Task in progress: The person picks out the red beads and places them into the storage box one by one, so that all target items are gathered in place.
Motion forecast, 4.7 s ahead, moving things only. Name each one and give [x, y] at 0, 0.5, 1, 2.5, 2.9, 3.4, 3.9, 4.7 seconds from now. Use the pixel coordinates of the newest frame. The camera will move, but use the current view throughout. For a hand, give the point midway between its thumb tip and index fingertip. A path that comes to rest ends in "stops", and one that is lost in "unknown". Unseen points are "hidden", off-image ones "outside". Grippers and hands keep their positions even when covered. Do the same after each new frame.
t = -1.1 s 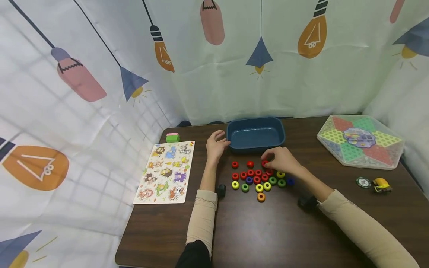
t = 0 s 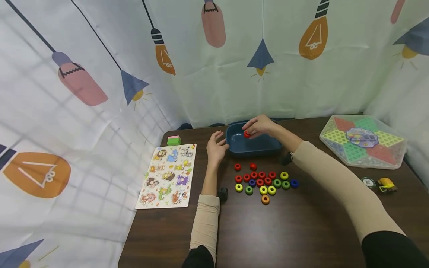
red bead: [247, 134] [237, 136] stops
red bead: [253, 166] [253, 166] [253, 166] [253, 166] [248, 142] [244, 134] [243, 136] [242, 137]
right hand: [240, 130] [230, 134] [233, 131] [243, 164] [240, 139] [237, 132] [237, 132] [228, 165]

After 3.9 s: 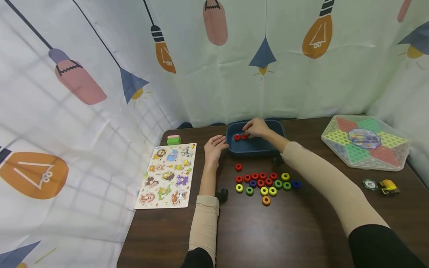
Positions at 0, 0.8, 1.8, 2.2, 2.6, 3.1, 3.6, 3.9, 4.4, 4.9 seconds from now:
red bead: [239, 167] [238, 168] [241, 149] [252, 132] [249, 135] stops
right hand: [238, 132] [229, 165] [233, 147] [244, 128] [244, 132] [244, 132] [253, 161] [265, 172] stops

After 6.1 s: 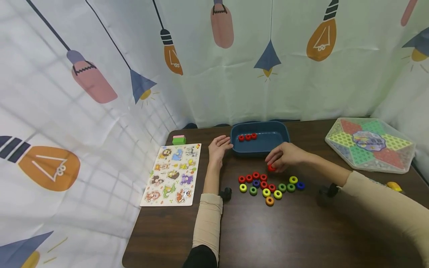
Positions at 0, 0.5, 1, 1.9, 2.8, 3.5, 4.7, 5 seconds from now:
red bead: [271, 167] [264, 135] [259, 137] stops
red bead: [263, 177] [263, 177] [263, 177] [264, 177] [265, 144] [264, 136] stops
right hand: [265, 164] [258, 132] [254, 134] [257, 173] [258, 140] [259, 133] [262, 186] [261, 188]

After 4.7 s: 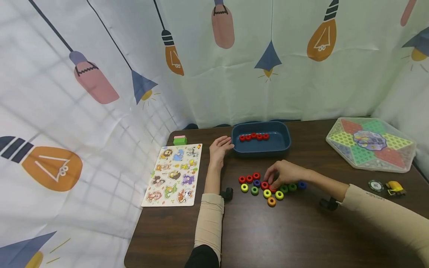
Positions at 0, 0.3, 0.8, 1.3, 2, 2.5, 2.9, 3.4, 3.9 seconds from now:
red bead: [273, 189] [270, 189] [266, 175] [254, 146] [241, 145] stops
red bead: [256, 176] [256, 176] [256, 176] [256, 176] [256, 176] [256, 176] [256, 176] [257, 177] [251, 160]
right hand: [263, 186] [262, 187] [259, 173] [246, 143] [235, 143] [239, 147] [245, 168] [249, 177] [244, 159]

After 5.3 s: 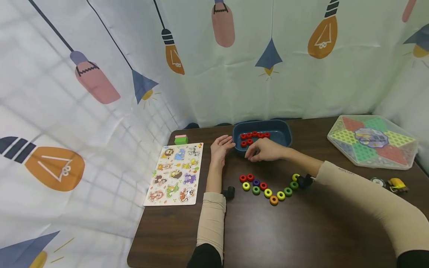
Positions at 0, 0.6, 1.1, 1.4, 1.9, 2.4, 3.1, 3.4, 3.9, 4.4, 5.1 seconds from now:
red bead: [250, 177] [249, 179] [250, 176] [252, 158] [257, 136] [255, 142] stops
red bead: [263, 185] [263, 185] [263, 185] [263, 185] [263, 185] [263, 185] [263, 185] [263, 186] [264, 184] [264, 149] [261, 141]
right hand: [243, 160] [240, 177] [243, 173] [246, 154] [252, 133] [251, 138] [252, 175] [254, 185] [256, 183] [257, 148] [254, 139]

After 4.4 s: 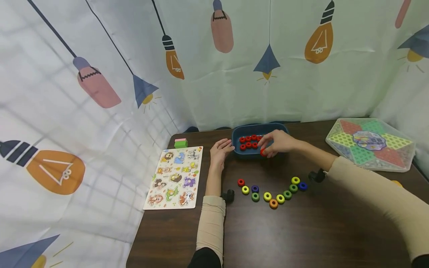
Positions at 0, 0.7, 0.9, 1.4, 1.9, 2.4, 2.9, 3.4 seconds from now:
red bead: [263, 152] [260, 144] stops
red bead: [241, 182] [241, 182] [241, 182] [241, 182] [239, 183] [241, 180] [255, 148] [268, 142]
right hand: [256, 151] [253, 142] [253, 141] [234, 167] [230, 184] [232, 178] [247, 146] [261, 140]

